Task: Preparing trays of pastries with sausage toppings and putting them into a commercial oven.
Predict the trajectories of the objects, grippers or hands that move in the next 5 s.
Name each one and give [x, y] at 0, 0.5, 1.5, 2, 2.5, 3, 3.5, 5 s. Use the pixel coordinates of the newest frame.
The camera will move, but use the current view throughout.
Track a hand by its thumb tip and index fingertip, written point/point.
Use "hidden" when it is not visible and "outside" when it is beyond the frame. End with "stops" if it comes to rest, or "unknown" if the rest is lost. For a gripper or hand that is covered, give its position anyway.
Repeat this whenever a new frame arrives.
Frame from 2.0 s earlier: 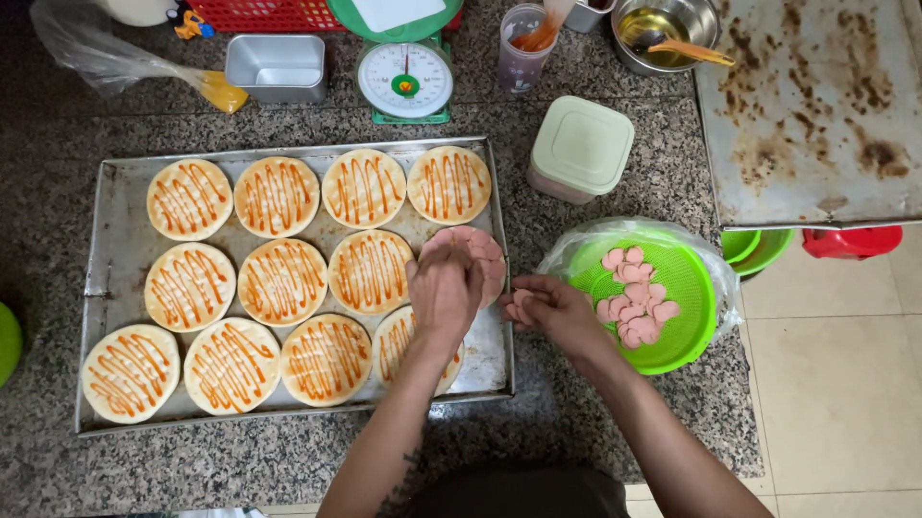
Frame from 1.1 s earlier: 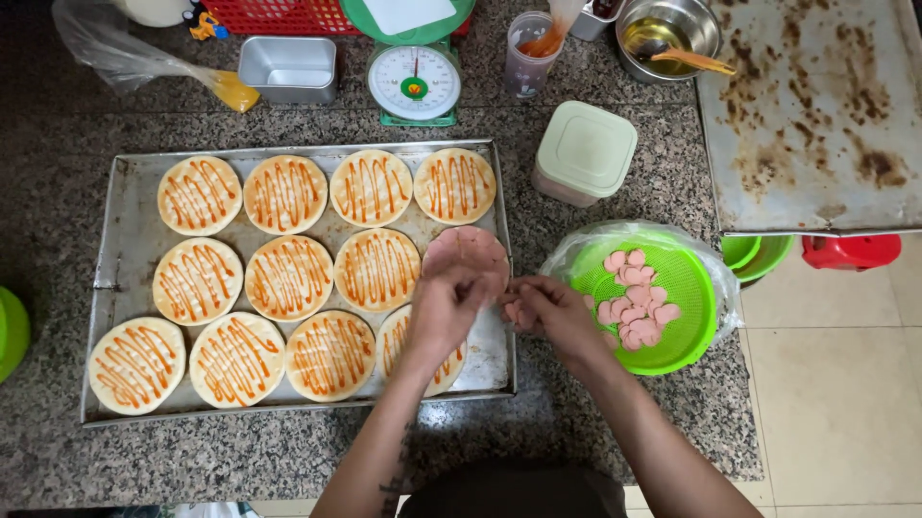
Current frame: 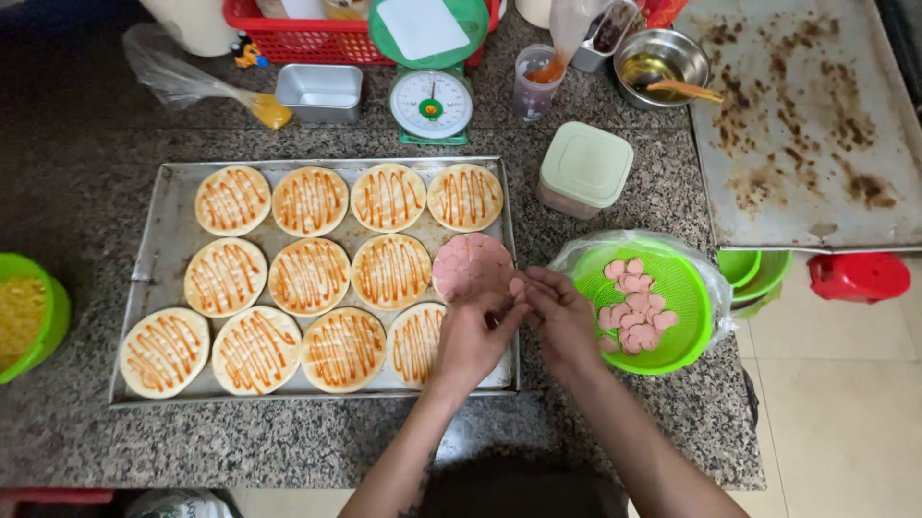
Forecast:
handful of pink sausage slices: [519, 292] [531, 358] [459, 331] [478, 321] [476, 323] [466, 323] [469, 325] [479, 313]
pink sausage slice: hidden hidden [440, 325] hidden hidden hidden hidden [423, 306]
left hand: [527, 315]/[513, 321] [519, 364]/[515, 364] [435, 328]/[434, 327] [429, 313]/[429, 316] [429, 304]/[421, 308] [456, 329]/[454, 311] [446, 329]/[444, 326] [425, 326]/[418, 339]
right hand: [530, 289]/[531, 272] [525, 346]/[518, 339] [459, 321]/[456, 324] [470, 322]/[472, 308] [473, 315]/[473, 314] [471, 312]/[463, 302] [470, 323]/[460, 306] [485, 304]/[478, 310]

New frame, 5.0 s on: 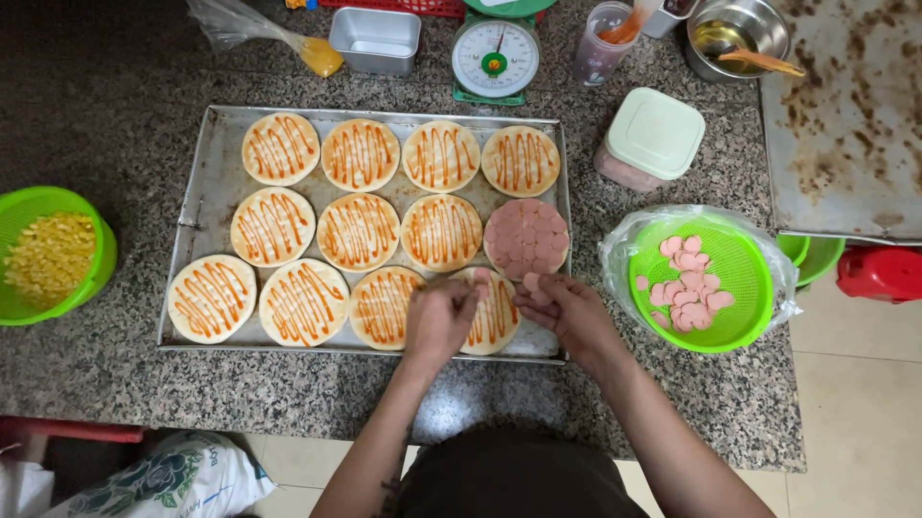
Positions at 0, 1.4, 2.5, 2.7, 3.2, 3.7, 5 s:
handful of pink sausage slices: [534, 286] [517, 310] [515, 312] [507, 313] [512, 310] [515, 309] [503, 316]
left hand: [478, 296]/[470, 308] [462, 299]/[459, 298] [472, 302]/[459, 316] [498, 318]/[494, 307] [464, 311]/[458, 313] [466, 322]/[461, 328] [494, 329]/[484, 319]
right hand: [542, 277]/[533, 283] [518, 301]/[504, 295] [528, 299]/[512, 295] [519, 307]/[503, 298] [507, 312]/[497, 296] [516, 306]/[510, 292] [509, 303]/[491, 292]

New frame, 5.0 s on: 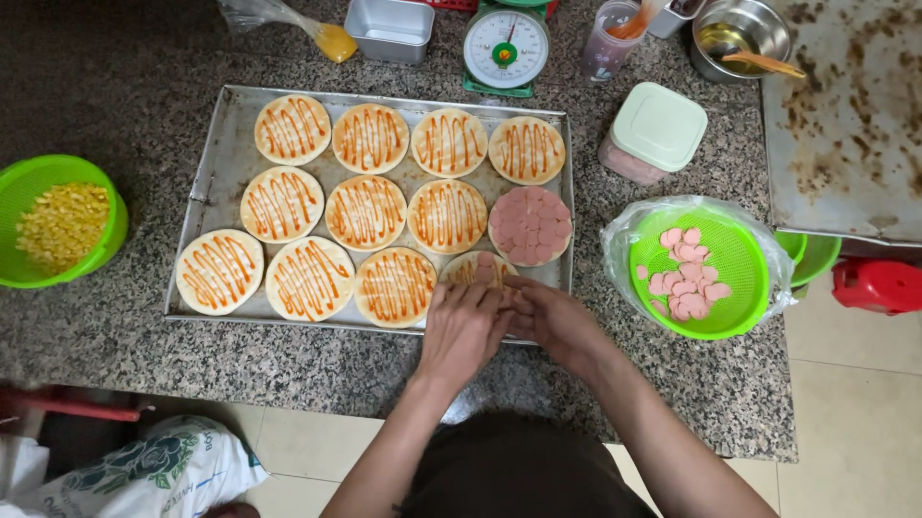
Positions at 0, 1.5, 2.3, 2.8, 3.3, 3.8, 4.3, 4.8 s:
handful of pink sausage slices: [516, 299] [517, 289] [515, 281] [520, 280] [525, 278] [525, 279] [523, 278] [514, 275]
left hand: [508, 311]/[498, 301] [490, 299]/[482, 303] [505, 278]/[505, 267] [505, 280]/[509, 279] [466, 268]/[466, 268] [471, 261]/[467, 262] [471, 260]/[466, 262] [502, 273]/[496, 269]
right hand: [523, 287]/[504, 277] [527, 284]/[513, 281] [519, 276]/[509, 280] [519, 280]/[508, 293] [538, 271]/[525, 277] [537, 272]/[522, 278] [535, 268]/[519, 276] [526, 264]/[516, 273]

